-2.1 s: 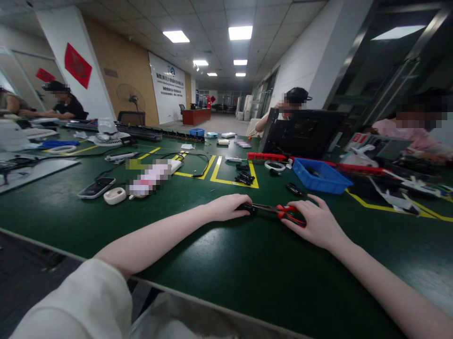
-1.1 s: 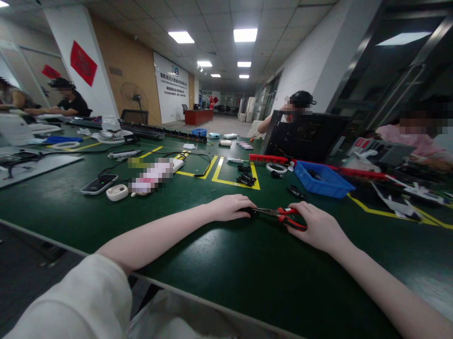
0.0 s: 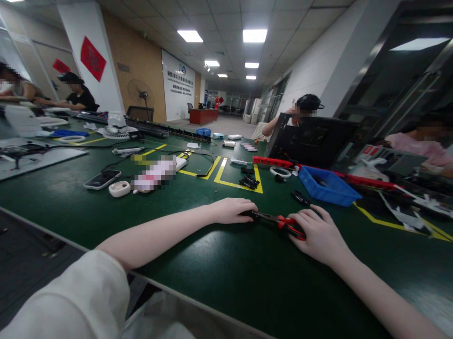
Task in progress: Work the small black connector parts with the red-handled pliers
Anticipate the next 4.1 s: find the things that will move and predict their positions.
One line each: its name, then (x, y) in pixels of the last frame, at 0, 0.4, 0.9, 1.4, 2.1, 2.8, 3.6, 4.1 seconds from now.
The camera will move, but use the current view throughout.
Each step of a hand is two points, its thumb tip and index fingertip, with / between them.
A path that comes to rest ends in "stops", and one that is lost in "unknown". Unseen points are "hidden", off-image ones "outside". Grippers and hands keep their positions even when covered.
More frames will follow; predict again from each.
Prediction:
right hand: (290, 231)/(288, 220) (292, 227)/(290, 215) (293, 224)/(292, 213) (293, 226)/(290, 214) (294, 225)/(292, 209) (294, 226)/(290, 211) (294, 227)/(291, 216) (294, 225)/(292, 210)

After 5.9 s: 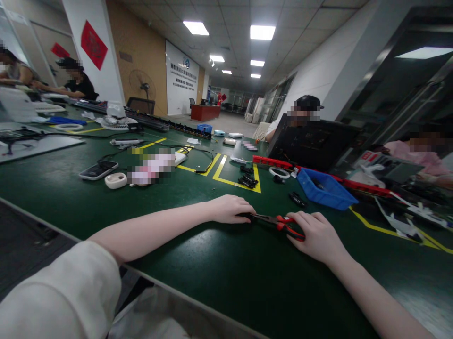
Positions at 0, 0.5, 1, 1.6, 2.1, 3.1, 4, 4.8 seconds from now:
right hand: (290, 230)/(287, 219) (290, 230)/(287, 218) (289, 229)/(285, 214) (289, 228)/(284, 213) (285, 229)/(285, 214) (283, 233)/(288, 220) (285, 230)/(286, 214) (287, 228)/(284, 210)

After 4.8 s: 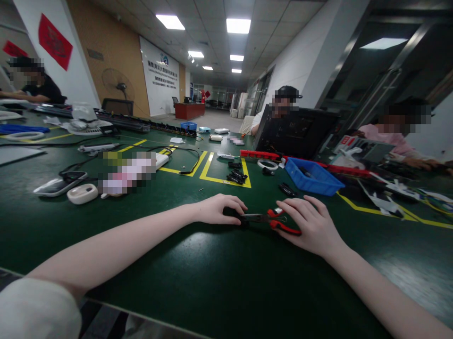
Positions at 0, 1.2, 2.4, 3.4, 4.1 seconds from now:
left hand: (240, 224)/(244, 220) (239, 222)/(248, 216) (239, 216)/(248, 208) stops
right hand: (279, 222)/(275, 203) (277, 224)/(275, 207) (274, 225)/(273, 210) (273, 225)/(275, 213) (273, 225)/(275, 214)

